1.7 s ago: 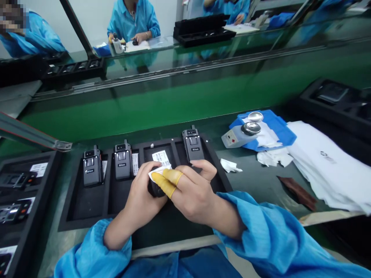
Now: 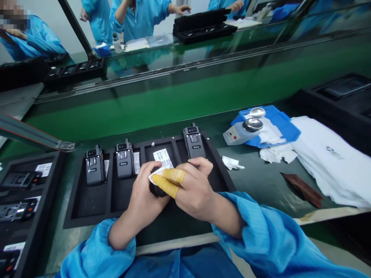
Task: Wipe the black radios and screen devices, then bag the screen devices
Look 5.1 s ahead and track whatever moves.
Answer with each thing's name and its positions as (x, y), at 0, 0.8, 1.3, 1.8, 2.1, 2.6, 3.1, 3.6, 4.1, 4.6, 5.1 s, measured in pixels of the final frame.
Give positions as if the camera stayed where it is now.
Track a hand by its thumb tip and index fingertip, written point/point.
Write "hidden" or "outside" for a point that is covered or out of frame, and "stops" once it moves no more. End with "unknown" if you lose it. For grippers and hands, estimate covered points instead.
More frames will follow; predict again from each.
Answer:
black radio with belt clip: (158, 185) (160, 182) (157, 153) stops
black radio with belt clip: (194, 143) (194, 143) (194, 143) (194, 143) (196, 145) (195, 181) (201, 190) (201, 192) (202, 196) (201, 192) (201, 192)
small white wiping cloth: (155, 175) (200, 156) (211, 169) (220, 168) (219, 169) (205, 168) (197, 175) (222, 164) (215, 162) (203, 171) (198, 178)
left hand: (163, 188)/(162, 167) (162, 189)/(165, 167) (164, 145)/(141, 122) (207, 151)/(191, 123) (199, 156)/(187, 126) (196, 194)/(188, 163) (201, 196)/(200, 170) (199, 194)/(203, 172) (201, 197)/(203, 179) (200, 196)/(201, 176) (202, 196)/(201, 176)
right hand: (173, 178)/(158, 181) (217, 163)/(201, 160) (214, 171)/(209, 167) (223, 172)/(221, 167) (224, 173)/(221, 168) (219, 168)/(204, 164) (223, 185)/(197, 182) (244, 174)/(217, 167) (231, 173)/(208, 167) (226, 181)/(209, 185) (223, 184)/(203, 183)

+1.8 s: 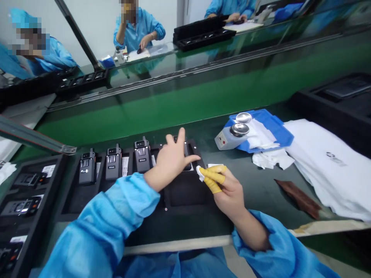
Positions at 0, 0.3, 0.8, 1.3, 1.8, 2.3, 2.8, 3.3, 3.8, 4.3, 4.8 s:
black radio with belt clip: (184, 154) (180, 149) (169, 183) (175, 191) (175, 193) (177, 197) (176, 194) (176, 194) (178, 197) stops
small white wiping cloth: (200, 172) (200, 173) (176, 171) (169, 178) (190, 168) (189, 166) (179, 174) (172, 181) (180, 171) (177, 190) (179, 174)
left hand: (193, 155)/(178, 128) (185, 159)/(175, 131) (174, 196)/(168, 166) (179, 198)/(178, 173) (177, 196)/(179, 175) (180, 200)/(181, 182) stops
right hand: (204, 176)/(198, 170) (205, 176)/(199, 172) (191, 172)/(173, 167) (191, 187)/(169, 184) (211, 178)/(184, 170) (204, 177)/(183, 170) (198, 184)/(185, 187) (192, 186)/(178, 186) (194, 174)/(181, 174) (201, 195)/(179, 193) (196, 181)/(181, 179)

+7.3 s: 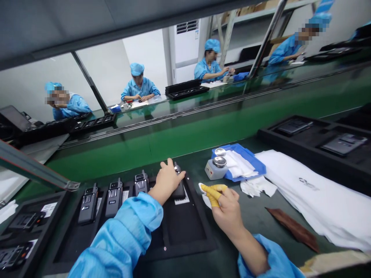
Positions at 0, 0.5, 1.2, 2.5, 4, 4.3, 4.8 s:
small white wiping cloth: (205, 194) (212, 185) (218, 161) (169, 169) (166, 169) (183, 163) (174, 171)
left hand: (183, 171)/(171, 163) (186, 230)/(182, 207) (198, 240)/(184, 204) (195, 234)/(183, 204) (197, 237)/(183, 203) (195, 234)/(183, 204) (192, 233)/(183, 204)
right hand: (213, 194)/(201, 188) (219, 188)/(210, 182) (226, 164)/(220, 165) (175, 170)/(174, 173) (173, 168)/(168, 170) (189, 165)/(185, 168) (184, 173)/(179, 175)

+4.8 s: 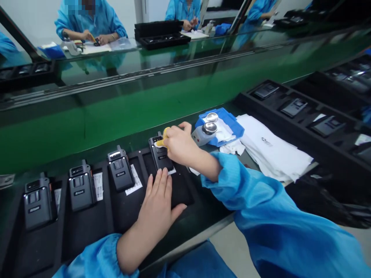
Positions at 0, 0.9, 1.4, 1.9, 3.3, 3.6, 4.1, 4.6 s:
black radio with belt clip: (161, 154) (161, 154) (161, 154) (161, 154) (174, 212) (157, 189) (161, 156) (162, 160)
small white wiping cloth: (158, 144) (170, 136) (176, 139) (183, 149) (195, 142) (194, 143) (192, 143) (177, 145)
left hand: (180, 201)/(170, 177) (181, 202)/(171, 178) (181, 202)/(171, 178) (166, 177)/(157, 155) (158, 237)/(160, 205) (153, 203)/(144, 173) (167, 169)/(162, 156) (172, 196)/(168, 178)
right hand: (171, 145)/(164, 148) (178, 139)/(172, 143) (182, 143)/(177, 147) (196, 155)/(182, 152) (200, 147)/(194, 142) (200, 148)/(194, 143) (198, 148)/(191, 144) (186, 149)/(176, 146)

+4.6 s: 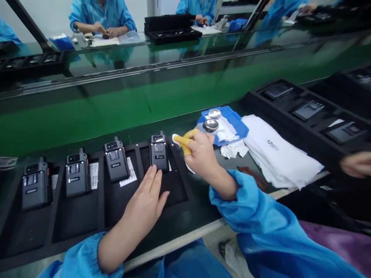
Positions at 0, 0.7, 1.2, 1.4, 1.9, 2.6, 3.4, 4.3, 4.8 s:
small white wiping cloth: (176, 139) (173, 134) (167, 137) (154, 156) (154, 157) (168, 150) (123, 137) (110, 141) (111, 136)
left hand: (165, 190)/(163, 171) (162, 190)/(164, 173) (163, 191)/(165, 173) (164, 192)/(166, 176) (163, 191)/(165, 176) (163, 190)/(159, 175) (137, 207)/(126, 182) (129, 201)/(127, 182) (130, 200)/(127, 181)
right hand: (184, 143)/(174, 140) (178, 136)/(175, 141) (175, 139)/(168, 142) (160, 159)/(160, 164) (161, 162)/(162, 168) (172, 154)/(169, 160) (133, 139)/(126, 141) (115, 140)/(120, 148) (112, 135)/(118, 144)

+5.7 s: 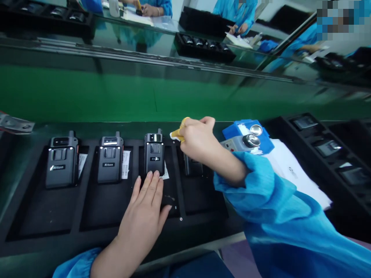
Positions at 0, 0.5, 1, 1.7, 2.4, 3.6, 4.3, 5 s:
small white wiping cloth: (174, 136) (154, 133) (165, 131) (146, 157) (158, 156) (257, 136) (112, 136) (104, 141)
left hand: (164, 201)/(164, 178) (165, 200)/(163, 178) (168, 200)/(162, 178) (166, 201)/(161, 177) (166, 201)/(161, 178) (169, 228)/(173, 219) (120, 207)/(114, 188) (118, 203)/(117, 186)
right hand: (183, 140)/(175, 142) (164, 139)/(159, 145) (171, 134)/(165, 139) (154, 163)/(155, 168) (167, 162)/(165, 167) (274, 145)/(258, 144) (126, 136)/(119, 141) (110, 140)/(115, 145)

